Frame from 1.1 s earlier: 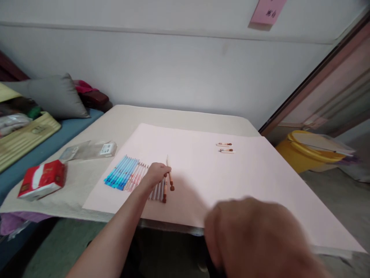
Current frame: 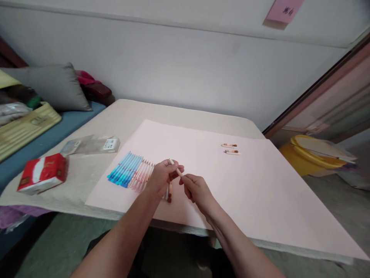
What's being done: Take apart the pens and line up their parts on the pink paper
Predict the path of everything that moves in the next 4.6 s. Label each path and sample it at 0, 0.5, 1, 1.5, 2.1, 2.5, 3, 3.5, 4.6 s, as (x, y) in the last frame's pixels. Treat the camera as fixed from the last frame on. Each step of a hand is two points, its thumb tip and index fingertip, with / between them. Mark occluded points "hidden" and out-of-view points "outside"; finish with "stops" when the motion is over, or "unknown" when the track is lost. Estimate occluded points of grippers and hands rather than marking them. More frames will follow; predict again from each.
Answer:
peach pen with brown end: (179, 173) (181, 174) (181, 174) (184, 174) (181, 174) (191, 180) (195, 178) (200, 176) (195, 187)
thin white ink refill: hidden hidden hidden hidden hidden (180, 172) (179, 171) (189, 179) (188, 180)
left hand: (179, 163)/(177, 164) (179, 164)/(177, 165) (178, 163)/(177, 164) (179, 164)/(179, 162) (176, 162)/(173, 164) (166, 160)/(164, 161) (164, 159)/(162, 159) (169, 162)/(166, 162) (190, 178)/(188, 176)
right hand: (183, 177)/(181, 186) (183, 177)/(184, 186) (184, 177)/(186, 186) (186, 176)/(185, 185) (186, 177)/(185, 185) (191, 178)/(190, 187) (201, 171)/(199, 178) (199, 182)/(197, 180) (195, 172)/(193, 180)

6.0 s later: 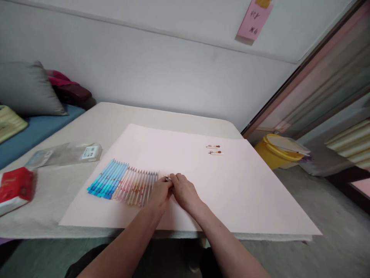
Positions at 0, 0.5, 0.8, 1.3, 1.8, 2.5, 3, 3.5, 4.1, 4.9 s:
peach pen with brown end: (170, 179) (200, 164) (215, 160) (217, 158) (221, 159) (219, 158) stops
thin white ink refill: (168, 179) (198, 165) (213, 161) (216, 161) stops
left hand: (178, 182)/(174, 181) (168, 175)/(166, 173) (169, 176)/(168, 173) (175, 175)/(174, 172) (179, 177)/(178, 174) (182, 179)/(181, 176) (202, 174)/(201, 174) (197, 154)/(198, 153) (201, 153)/(203, 154) (212, 156)/(214, 157)
right hand: (174, 185)/(170, 180) (205, 168)/(199, 163) (218, 163)/(214, 160) (222, 163)/(218, 156) (228, 162)/(227, 158) (223, 163)/(220, 156) stops

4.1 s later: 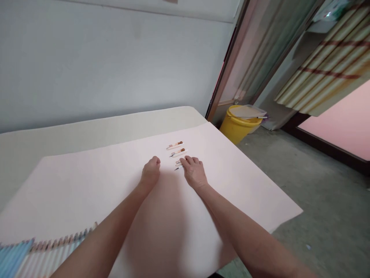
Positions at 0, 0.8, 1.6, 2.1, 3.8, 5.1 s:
peach pen with brown end: (96, 225) (96, 225) (96, 225) (96, 225) (96, 225) (108, 254)
left hand: (157, 165)/(161, 165) (172, 163)/(174, 163) (173, 161)/(175, 154) (173, 160)/(174, 152) outside (53, 252)/(58, 243)
right hand: (186, 166)/(181, 161) (185, 165)/(181, 160) (185, 165)/(181, 161) (185, 165)/(181, 161) (188, 161)/(192, 154) (102, 265)/(101, 251)

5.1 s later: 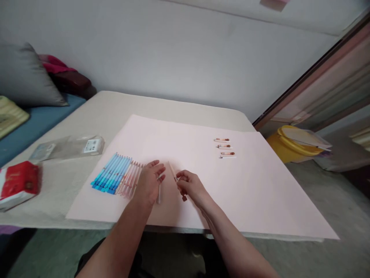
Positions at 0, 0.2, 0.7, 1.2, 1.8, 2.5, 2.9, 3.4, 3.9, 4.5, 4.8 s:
peach pen with brown end: (177, 183) (180, 187) (177, 180) (182, 181) (181, 182) (188, 189) (196, 190) (197, 192) (195, 195) (199, 200) (199, 200)
thin white ink refill: hidden hidden hidden hidden hidden (173, 174) (178, 172) (177, 174) (175, 178) (178, 182) (178, 182)
pale pen tip section: (171, 167) (171, 170) (170, 166) (172, 166) (171, 166) (159, 163) (159, 162) (159, 162) (161, 165) (163, 171) (165, 171)
left hand: (164, 163)/(161, 162) (172, 166)/(173, 165) (176, 166)/(175, 168) (177, 167)/(176, 165) (177, 166)/(174, 167) (160, 161)/(158, 161) (156, 160)/(154, 159) (155, 159)/(153, 159) (160, 162)/(157, 161) (162, 167)/(160, 166) (164, 167)/(162, 166)
right hand: (178, 185)/(176, 178) (182, 184)/(178, 182) (178, 182)/(179, 190) (182, 180)/(180, 188) (182, 180)/(181, 189) (184, 183)/(177, 183) (190, 180)/(183, 182) (190, 182)/(182, 184) (187, 185)/(181, 187) (190, 189)/(184, 193) (189, 189)/(182, 192)

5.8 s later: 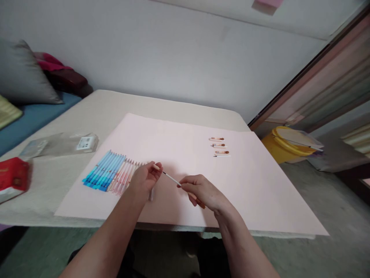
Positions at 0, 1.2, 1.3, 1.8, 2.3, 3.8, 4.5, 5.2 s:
peach pen with brown end: (194, 198) (186, 187) (186, 187) (192, 191) (192, 177) hidden hidden hidden
thin white ink refill: (172, 178) (175, 172) (174, 172) (170, 170) (177, 175) (148, 157) stops
pale pen tip section: (156, 167) (175, 178) (175, 178) (170, 173) (177, 180) (152, 161) stops
left hand: (155, 163)/(152, 161) (177, 173)/(175, 172) (177, 173)/(175, 173) (169, 168)/(166, 168) (177, 173)/(174, 172) (148, 156)/(145, 156) stops
right hand: (184, 186)/(177, 189) (182, 179)/(182, 188) (182, 179)/(182, 188) (182, 178)/(185, 185) (191, 161)/(186, 167) (162, 183)/(158, 183) (162, 183)/(159, 184) (169, 183)/(162, 178)

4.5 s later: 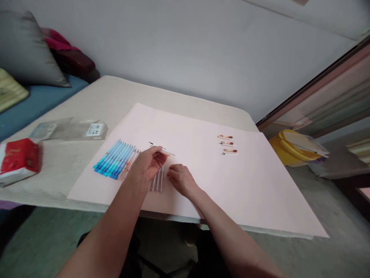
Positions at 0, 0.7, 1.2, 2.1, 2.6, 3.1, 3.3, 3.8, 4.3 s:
right hand: (171, 176)/(168, 176) (179, 176)/(172, 171) (178, 174)/(172, 174) (170, 178)/(165, 175) (169, 177)/(166, 175) (169, 178)/(166, 174) (171, 178)/(168, 174) (169, 178)/(167, 177) (175, 180)/(168, 177)

